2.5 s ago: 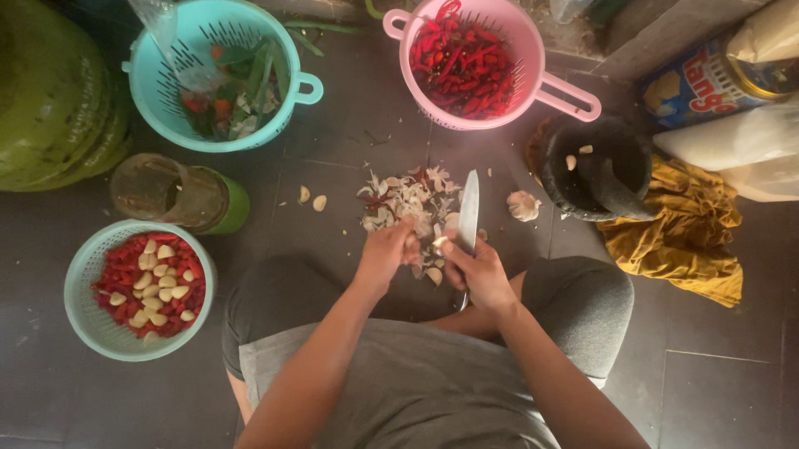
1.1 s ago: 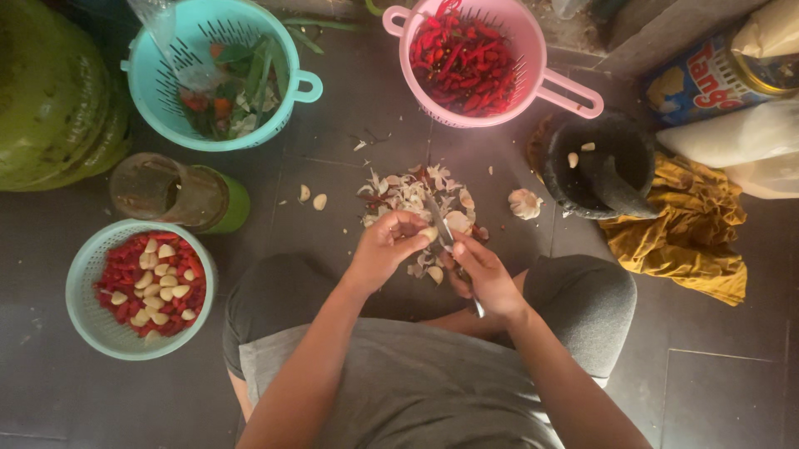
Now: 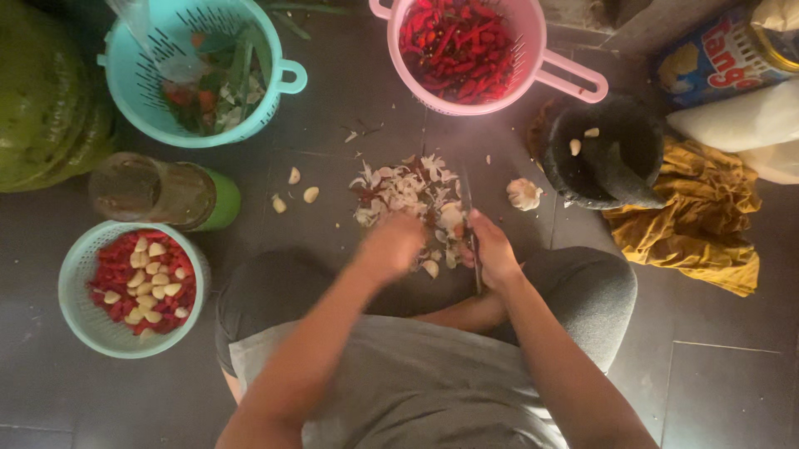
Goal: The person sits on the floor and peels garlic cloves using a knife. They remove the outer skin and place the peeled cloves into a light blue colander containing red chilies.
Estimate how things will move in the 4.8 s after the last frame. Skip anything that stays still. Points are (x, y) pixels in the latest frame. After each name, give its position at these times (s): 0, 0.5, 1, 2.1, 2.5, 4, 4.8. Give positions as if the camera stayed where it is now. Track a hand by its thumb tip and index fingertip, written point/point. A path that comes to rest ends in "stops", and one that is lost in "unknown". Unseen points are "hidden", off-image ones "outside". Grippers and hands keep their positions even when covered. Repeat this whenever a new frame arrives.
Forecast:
kitchen knife: (471, 227) (452, 222) (405, 254) (404, 243) (399, 248) (394, 246) (430, 214)
garlic clove: (431, 267) (416, 224) (397, 228) (395, 220) (395, 221) (394, 225) (407, 239)
left hand: (406, 242)/(403, 240) (420, 237)/(419, 225) (396, 222)/(403, 225) (393, 228)/(398, 216) (391, 228)/(398, 219) (388, 227)/(403, 220) (399, 240)/(409, 226)
right hand: (473, 212)/(460, 224) (454, 228)/(446, 226) (413, 272)/(411, 230) (424, 260)/(422, 227) (412, 267)/(408, 229) (408, 264)/(405, 223) (436, 233)/(431, 211)

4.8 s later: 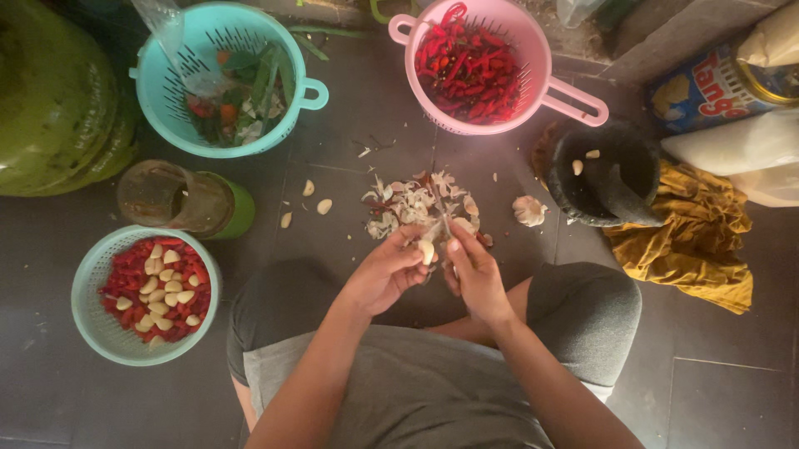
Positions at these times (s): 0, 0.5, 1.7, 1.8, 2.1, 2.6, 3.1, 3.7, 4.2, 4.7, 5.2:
kitchen knife: (446, 227) (437, 249) (420, 257) (417, 258) (416, 249) (433, 246) (433, 242) (422, 254) (423, 249) (432, 244) (459, 239)
garlic clove: (426, 251) (417, 238) (421, 234) (419, 234) (417, 239) (420, 243) (416, 245) (415, 230) (418, 232) (420, 240) (380, 226)
left hand: (417, 252)/(426, 239) (408, 242)/(420, 223) (408, 238)/(422, 226) (409, 238)/(420, 226) (411, 241)/(423, 235) (411, 243)/(419, 235) (411, 245)/(415, 233) (408, 243)/(414, 222) (412, 243)/(418, 227) (417, 246)/(424, 234) (373, 233)/(371, 220)
right hand: (452, 245)/(446, 224) (443, 265)/(447, 229) (430, 277)/(440, 232) (427, 277)/(438, 231) (433, 271)/(432, 239) (444, 261)/(433, 237) (442, 251)/(430, 234) (438, 276)/(445, 233) (437, 269)/(436, 229) (443, 262)/(443, 224) (463, 246)/(457, 224)

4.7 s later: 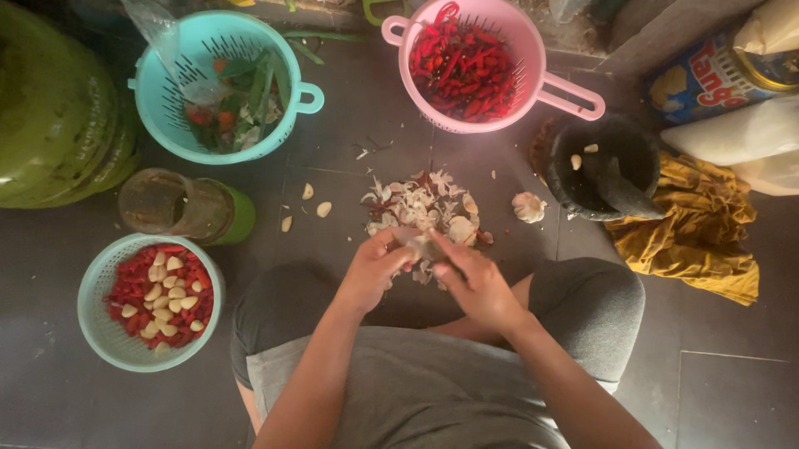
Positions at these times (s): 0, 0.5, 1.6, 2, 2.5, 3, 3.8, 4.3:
kitchen knife: (426, 248) (454, 243) (494, 235) (491, 230) (465, 230) (453, 233) (438, 243) (431, 249)
garlic clove: (415, 244) (375, 231) (311, 223) stops
garlic clove: hidden hidden hidden hidden (441, 244) (422, 240) (424, 247) (418, 238)
left hand: (412, 251)/(418, 238) (368, 238)/(366, 225) (453, 247)/(458, 223) (437, 247)/(439, 233) (433, 250)/(441, 242) (419, 241)/(429, 236) (417, 244)/(422, 239) (416, 241)/(419, 230)
right hand: (437, 266)/(436, 229) (459, 250)/(452, 228) (478, 229)/(476, 233) (475, 236)/(469, 233) (448, 247)/(451, 239) (451, 251)/(453, 226) (444, 253)/(446, 227) (442, 270)/(441, 240)

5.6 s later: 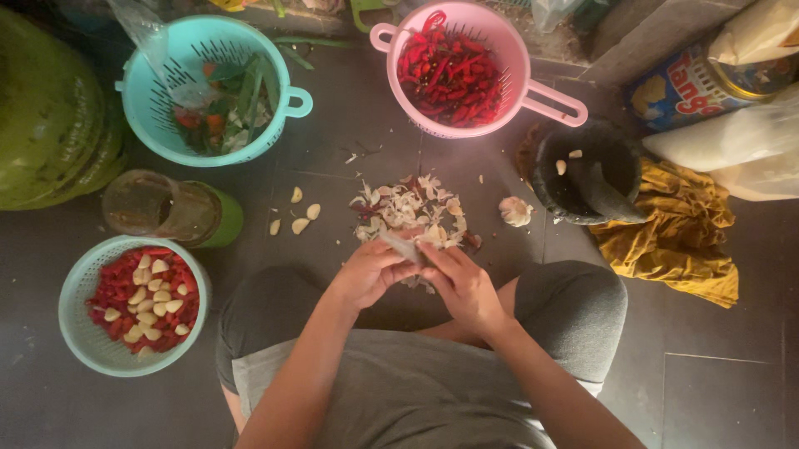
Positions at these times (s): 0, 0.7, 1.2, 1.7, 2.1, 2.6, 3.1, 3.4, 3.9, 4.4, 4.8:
kitchen knife: (412, 253) (478, 215) (457, 224) (461, 229) (460, 224) (460, 224) (458, 226) (454, 226) (452, 231) (446, 232) (442, 229)
garlic clove: (409, 242) (316, 245) stops
garlic clove: hidden hidden hidden hidden (434, 240) (430, 242) (413, 245) (410, 246) (411, 247) (296, 239) (296, 239)
garlic clove: hidden hidden hidden hidden (437, 244) (436, 244) (437, 241) (432, 239) (428, 237) (424, 235) (421, 234)
left hand: (406, 248)/(419, 230) (422, 238)/(425, 231) (435, 251)/(429, 233) (418, 242)/(420, 221) (438, 250)/(432, 233) (431, 250)/(428, 243) (433, 245)/(438, 239) (430, 243)/(431, 237) (415, 248)/(418, 240) (368, 226)/(367, 217) (420, 241)/(420, 232)
right hand: (429, 270)/(427, 239) (469, 222)/(469, 223) (448, 239)/(440, 233) (443, 242)/(442, 237) (444, 237)/(437, 241) (449, 232)/(447, 248) (442, 239)/(436, 242) (438, 242)/(438, 244) (438, 242)/(441, 244) (438, 243)/(438, 250) (432, 250)/(431, 243)

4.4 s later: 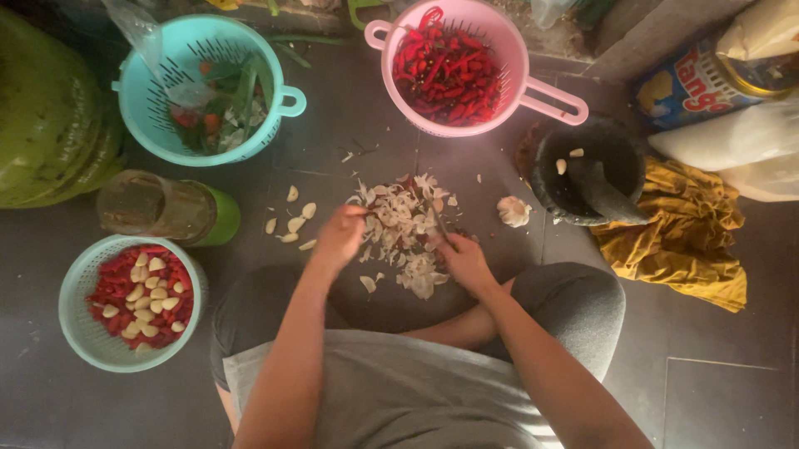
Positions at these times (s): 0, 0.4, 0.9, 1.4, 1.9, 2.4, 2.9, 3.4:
kitchen knife: (442, 231) (437, 228) (418, 241) (426, 235) (433, 236) (455, 233) (411, 247) (411, 245)
left hand: (362, 224)/(362, 214) (414, 240)/(415, 230) (402, 228)/(411, 221) (405, 228)/(412, 222) (411, 230)/(419, 226) (418, 245)/(428, 227) (404, 226)/(416, 216) (409, 230)/(415, 224)
right hand: (434, 242)/(434, 248) (427, 249)/(426, 241) (429, 253)/(427, 224) (435, 248)/(427, 231) (441, 244)/(428, 236) (454, 231)/(447, 228) (419, 265)/(422, 234) (423, 264)/(426, 234)

